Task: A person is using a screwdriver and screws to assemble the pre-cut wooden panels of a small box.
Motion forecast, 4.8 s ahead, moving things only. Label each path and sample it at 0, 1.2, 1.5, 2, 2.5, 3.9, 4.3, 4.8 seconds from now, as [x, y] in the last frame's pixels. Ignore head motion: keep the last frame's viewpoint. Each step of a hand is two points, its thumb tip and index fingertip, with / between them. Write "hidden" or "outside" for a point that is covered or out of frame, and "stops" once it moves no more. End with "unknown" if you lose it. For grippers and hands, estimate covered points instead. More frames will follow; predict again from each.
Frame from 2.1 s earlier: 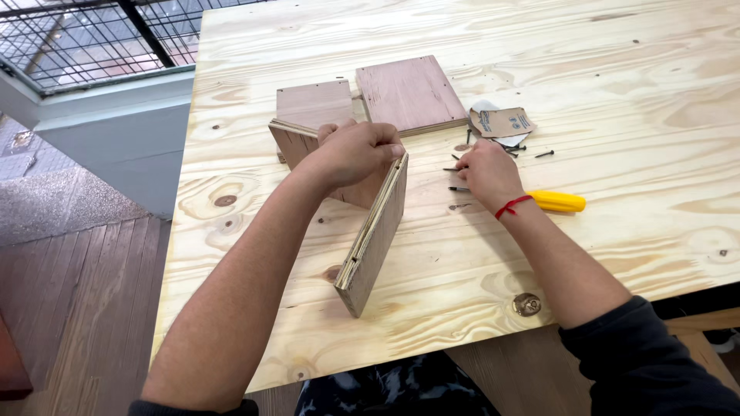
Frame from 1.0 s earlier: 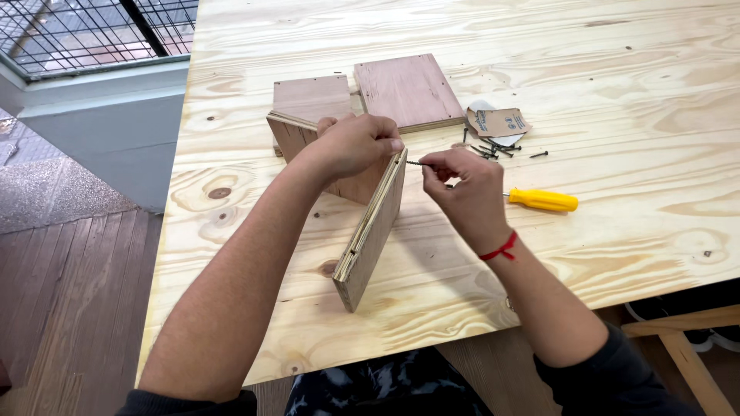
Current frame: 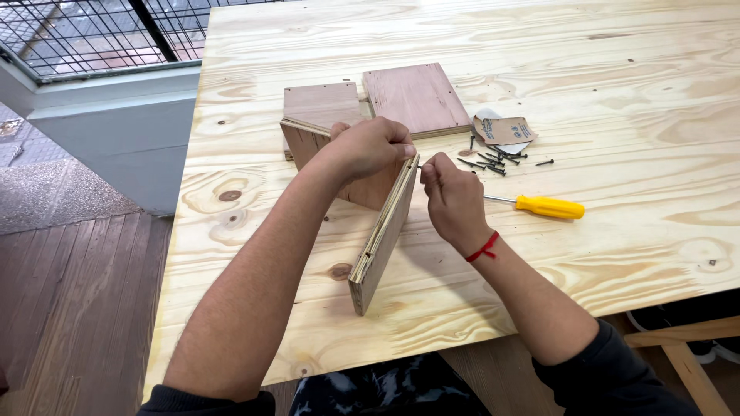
yellow-handled screwdriver: [527, 203] [523, 199] [539, 196] [525, 195] [522, 195] [521, 185] [504, 168] [498, 157]
plywood panel: [346, 173] [348, 169] [349, 170] [348, 172] [349, 172] [349, 174] [331, 179] [328, 181]
left hand: [410, 151]/[415, 158] [412, 145]/[420, 151] [415, 147]/[409, 162] [415, 148]/[406, 162] [416, 147]/[411, 159] [411, 147]/[403, 165] [395, 148]/[388, 165] [392, 148]/[388, 164]
right hand: [426, 162]/[425, 178] [534, 211]/[535, 194] [563, 208]/[556, 188] [548, 204]/[541, 185] [560, 205]/[572, 185] [550, 212]/[566, 184] [527, 188]/[547, 160] [530, 166]/[518, 143]

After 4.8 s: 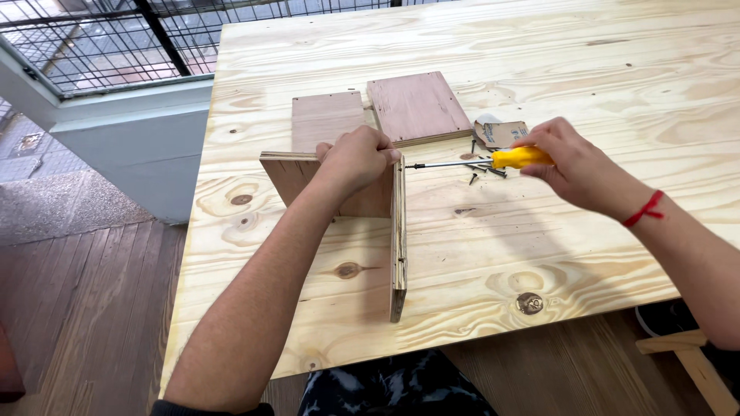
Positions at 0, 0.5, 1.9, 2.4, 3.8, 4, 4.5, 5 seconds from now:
left hand: [395, 153]/[391, 168] [396, 150]/[388, 168] [393, 154]/[379, 169] [395, 155]/[387, 171] [393, 155]/[374, 166] [394, 156]/[381, 171] stops
right hand: [528, 168]/[516, 146] [533, 166]/[516, 164] [527, 136]/[530, 155] [526, 151]/[524, 151] [524, 151]/[525, 166] [526, 181]/[523, 157] [514, 181]/[535, 147] [524, 165]/[534, 141]

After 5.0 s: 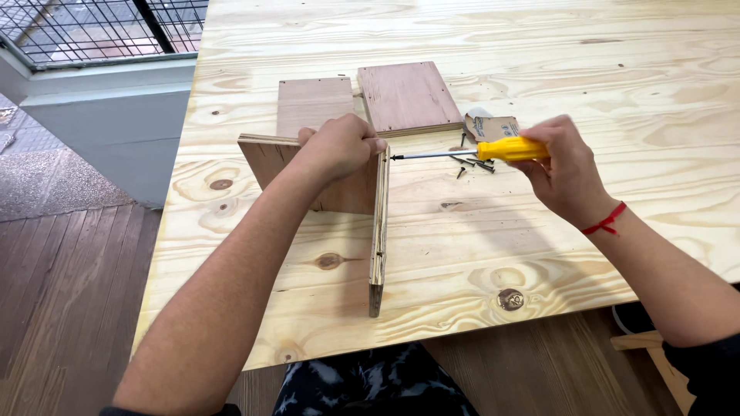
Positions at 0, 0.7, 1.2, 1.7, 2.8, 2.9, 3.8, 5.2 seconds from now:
yellow-handled screwdriver: [482, 150] [478, 160] [474, 158] [477, 152] [476, 186] [472, 188] hidden [473, 184]
plywood panel with screw holes: [379, 230] [379, 230] [379, 230] [380, 229] [379, 227] [378, 230] [415, 209] [419, 214]
plywood panel: [316, 176] [315, 177] [315, 177] [315, 176] [319, 176] [318, 177] [325, 209] [343, 230]
black screw: [392, 157] [391, 158] [391, 157] [390, 158] hidden hidden [384, 226] [401, 240]
left hand: [381, 143]/[366, 160] [380, 144]/[384, 153] [380, 141]/[382, 150] [380, 142]/[369, 159] [354, 166]/[353, 144] [325, 174]/[326, 147] [343, 247]/[339, 247] [366, 152]/[381, 143]
right hand: [513, 158]/[524, 134] [509, 137]/[511, 165] [501, 146]/[502, 161] [495, 139]/[507, 155] [491, 203]/[489, 181] [492, 210]/[484, 185] [367, 143]/[351, 139] [492, 167]/[489, 160]

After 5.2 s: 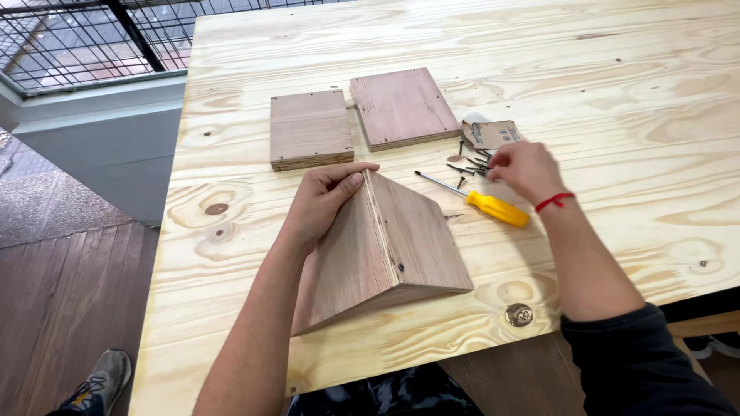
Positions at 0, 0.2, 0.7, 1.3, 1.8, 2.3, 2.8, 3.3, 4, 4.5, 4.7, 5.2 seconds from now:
black screw: [478, 164] [459, 168] [394, 164] [379, 172] [380, 173] [382, 176] hidden hidden hidden hidden hidden [382, 176]
right hand: [491, 174]/[488, 167] [474, 172]/[474, 170] [407, 166]/[399, 158] [383, 163]/[381, 165] [381, 162]/[398, 176] [380, 167]/[398, 176] [382, 168]/[392, 177] [387, 164]/[391, 180] [373, 168]/[392, 180] [375, 169]/[396, 185] [377, 170]/[392, 183] [489, 215]/[487, 193]

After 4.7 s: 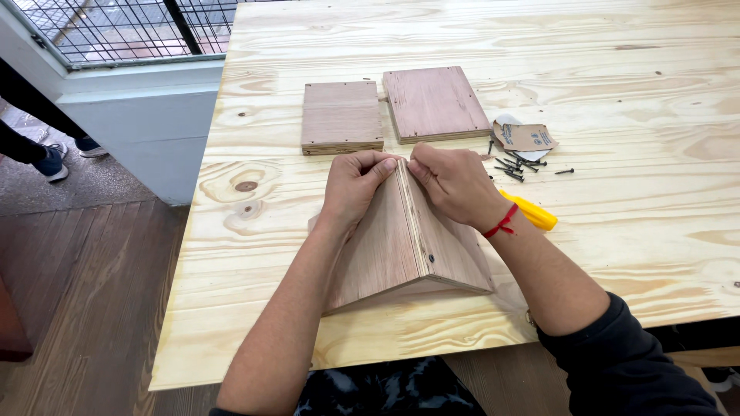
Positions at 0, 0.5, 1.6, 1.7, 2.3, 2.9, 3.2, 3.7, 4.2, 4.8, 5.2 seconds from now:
yellow-handled screwdriver: [515, 202] [499, 198] [510, 127] [510, 128] [506, 127] [504, 115] [501, 119] [501, 134] [498, 115] [500, 107] [498, 106]
plywood panel with screw holes: [445, 235] [444, 227] [444, 228] [445, 229] [445, 227] [447, 228] [445, 228] [441, 220] stops
right hand: [410, 159]/[423, 174] [513, 217]/[513, 195] [541, 124]/[524, 109] [544, 127]/[550, 92] [558, 80]/[560, 103] [559, 61]/[566, 77] [546, 69]/[561, 86] [537, 94]/[547, 133] [537, 79]/[547, 84] [536, 56]/[546, 52] [534, 53]/[553, 40]

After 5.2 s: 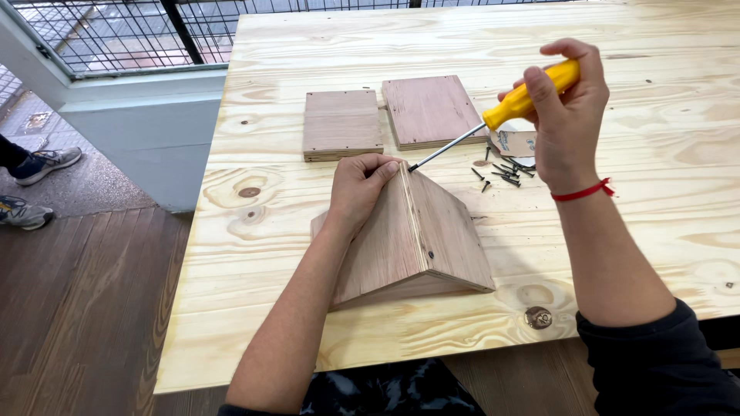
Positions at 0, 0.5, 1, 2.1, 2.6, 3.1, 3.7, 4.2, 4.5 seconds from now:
yellow-handled screwdriver: [495, 117] [492, 118] [492, 117] [503, 217] stops
plywood panel with screw holes: [446, 225] [446, 224] [445, 228] [442, 227] [444, 236] [441, 241] stops
black screw: [486, 186] [486, 186] [486, 186] [487, 181] [423, 204] [418, 208] stops
left hand: [397, 164]/[404, 164] [396, 164]/[402, 164] [396, 167]/[402, 166] [391, 160]/[398, 160] [388, 164]/[389, 192] stops
right hand: [528, 66]/[546, 54] [543, 77]/[557, 44] [515, 67]/[537, 47] [492, 180]/[493, 174] [428, 201]/[428, 194] [414, 204]/[423, 213] [418, 215]/[422, 205] [422, 214]/[417, 211] [419, 215]/[425, 211]

